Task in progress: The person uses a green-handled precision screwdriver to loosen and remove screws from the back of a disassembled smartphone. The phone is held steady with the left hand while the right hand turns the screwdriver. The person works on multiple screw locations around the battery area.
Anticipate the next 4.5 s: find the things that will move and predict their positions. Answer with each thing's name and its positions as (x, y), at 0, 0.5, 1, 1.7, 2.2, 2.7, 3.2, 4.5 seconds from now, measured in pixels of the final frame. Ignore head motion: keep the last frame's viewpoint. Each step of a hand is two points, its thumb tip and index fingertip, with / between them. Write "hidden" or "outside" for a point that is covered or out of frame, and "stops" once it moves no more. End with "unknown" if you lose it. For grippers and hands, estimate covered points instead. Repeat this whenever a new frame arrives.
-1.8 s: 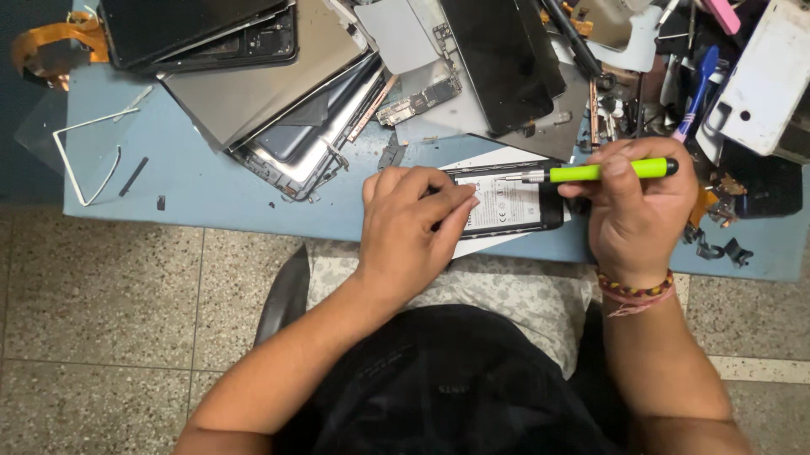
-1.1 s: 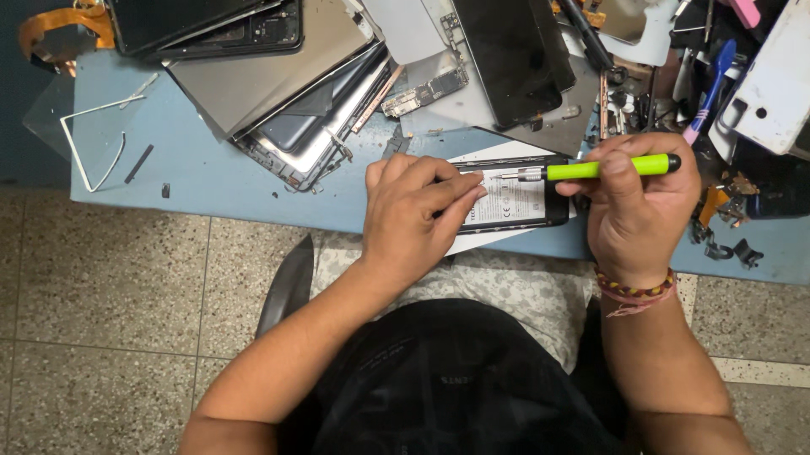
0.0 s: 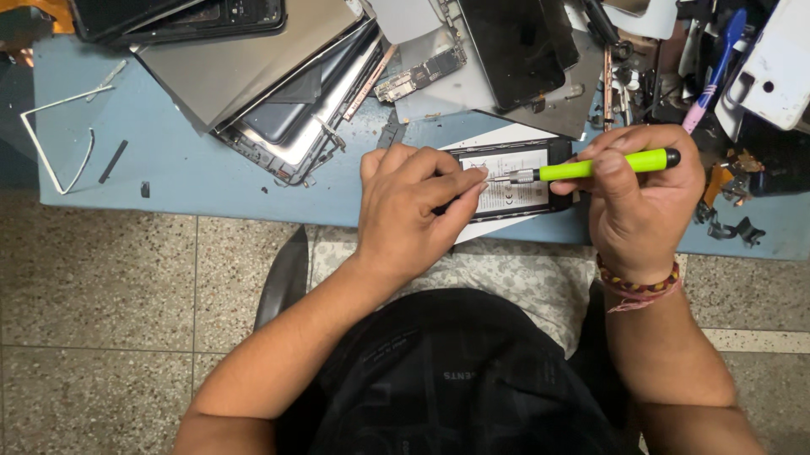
green-handled precision screwdriver: (583, 168) (585, 169) (588, 171) (585, 183) (586, 183) (586, 181) (603, 149) (588, 131)
right hand: (611, 157)/(618, 152) (612, 155)/(621, 152) (616, 163)/(627, 151) (605, 177)/(626, 169) (606, 175)/(626, 169) (609, 175)/(628, 167) (614, 131)/(642, 131) (597, 121)/(624, 117)

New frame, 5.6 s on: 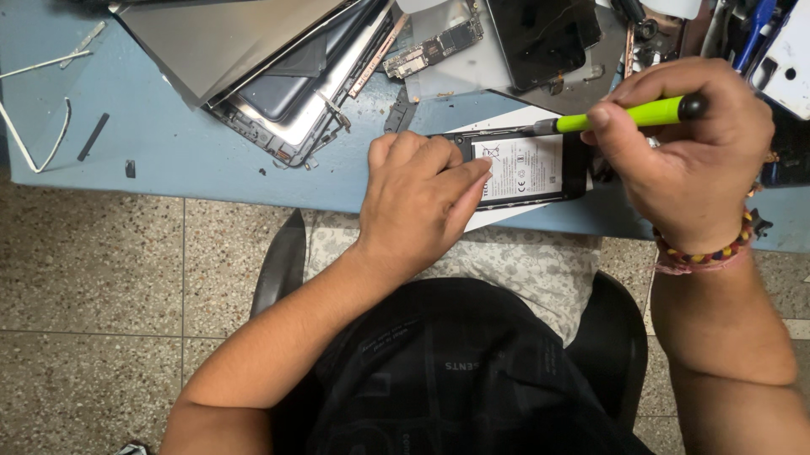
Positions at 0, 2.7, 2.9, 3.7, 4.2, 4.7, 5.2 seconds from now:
green-handled precision screwdriver: (601, 119) (589, 100) (593, 107) (588, 104) (587, 106) (593, 110) (636, 109)
right hand: (607, 116)/(636, 108) (570, 123)/(585, 85) (576, 135)/(584, 101) (563, 122)/(588, 86) (564, 135)/(573, 94) (574, 139)/(580, 98) (620, 125)/(645, 84)

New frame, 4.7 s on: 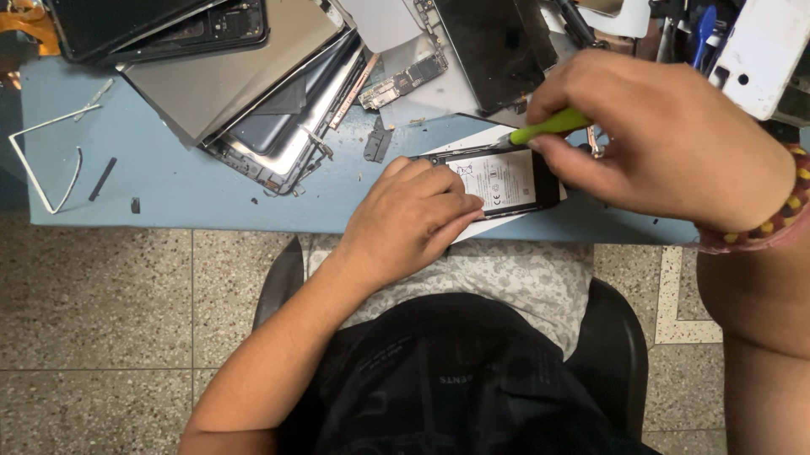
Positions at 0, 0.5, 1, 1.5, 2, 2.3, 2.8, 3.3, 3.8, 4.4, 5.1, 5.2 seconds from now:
green-handled precision screwdriver: (557, 124) (597, 120) (593, 119) (587, 115) (598, 176) (579, 205) (559, 209) (589, 205) (590, 206) (584, 205) (572, 211) (575, 201)
left hand: (476, 221)/(476, 211) (472, 220)/(475, 209) (474, 219)/(474, 209) (474, 220)/(475, 210) (460, 233)/(459, 221) stops
right hand: (543, 151)/(544, 114) (585, 135)/(602, 97) (577, 134)/(596, 101) (566, 138)/(578, 99) (586, 190)/(614, 142) (576, 223)/(604, 177) (556, 228)/(579, 191) (579, 215)/(615, 182) (584, 221)/(611, 189) (564, 227)/(582, 199) (560, 237)/(554, 193) (558, 235)/(562, 178)

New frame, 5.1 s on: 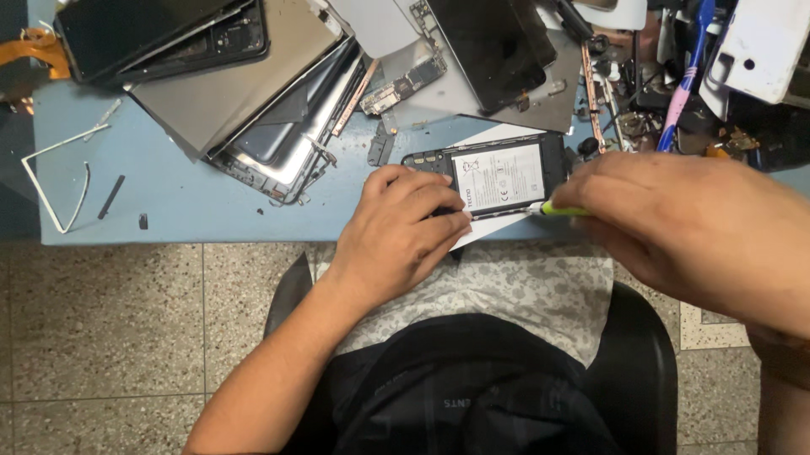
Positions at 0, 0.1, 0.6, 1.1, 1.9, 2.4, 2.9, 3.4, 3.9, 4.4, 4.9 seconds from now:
left hand: (465, 234)/(464, 222) (464, 235)/(464, 223) (464, 235)/(464, 223) (465, 235)/(464, 222) (466, 234)/(464, 222) (467, 233)/(464, 221) (474, 219)/(472, 211) stops
right hand: (572, 234)/(563, 190) (569, 232)/(569, 174) (580, 229)/(585, 185) (579, 232)/(580, 198) (579, 240)/(576, 208) (578, 241)/(564, 204) (576, 239)/(565, 202) (574, 235)/(574, 187) (589, 223)/(584, 184) (590, 222)/(586, 191) (574, 230)/(571, 192)

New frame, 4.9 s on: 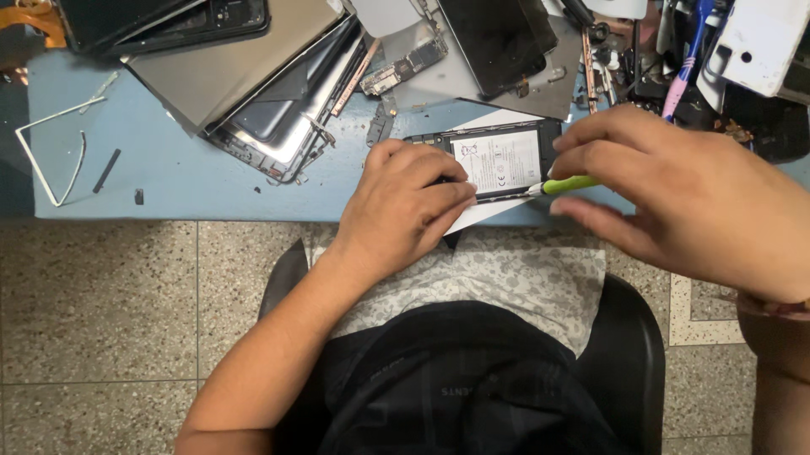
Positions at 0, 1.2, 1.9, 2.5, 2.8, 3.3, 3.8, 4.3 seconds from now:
green-handled precision screwdriver: (581, 182) (573, 141) (561, 159) (558, 161) (557, 160) (556, 162) (583, 168) (581, 155)
left hand: (471, 205)/(469, 196) (473, 189)/(474, 178) (473, 187)/(472, 173) (474, 189)/(470, 176) (475, 189)/(469, 177) (479, 192)/(469, 176) (479, 202)/(470, 169) (476, 198)/(469, 172)
right hand: (570, 219)/(567, 181) (574, 152)/(584, 140) (566, 175)/(580, 160) (563, 178)/(575, 165) (562, 178)/(576, 164) (560, 178)/(574, 167) (588, 191)/(599, 172) (588, 157)/(606, 145)

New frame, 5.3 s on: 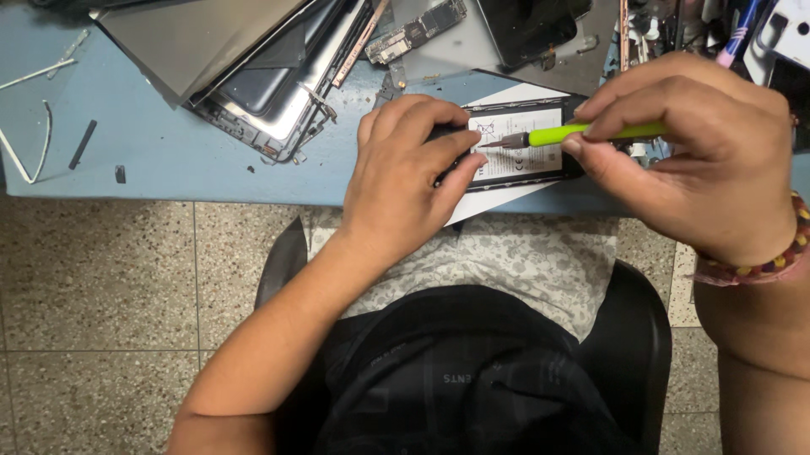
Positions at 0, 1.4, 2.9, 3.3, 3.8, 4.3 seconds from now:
green-handled precision screwdriver: (577, 134) (576, 67) (585, 77) (571, 82) (579, 93) (580, 90)
left hand: (478, 164)/(474, 140) (421, 122)/(422, 101) (419, 138)/(431, 100) (422, 140)/(436, 103) (460, 145)/(455, 117) (455, 138)/(454, 120)
right hand: (578, 138)/(599, 123) (576, 67)/(597, 63) (593, 90)/(648, 38) (576, 92)/(615, 51) (595, 94)/(641, 54) (596, 89)/(639, 58)

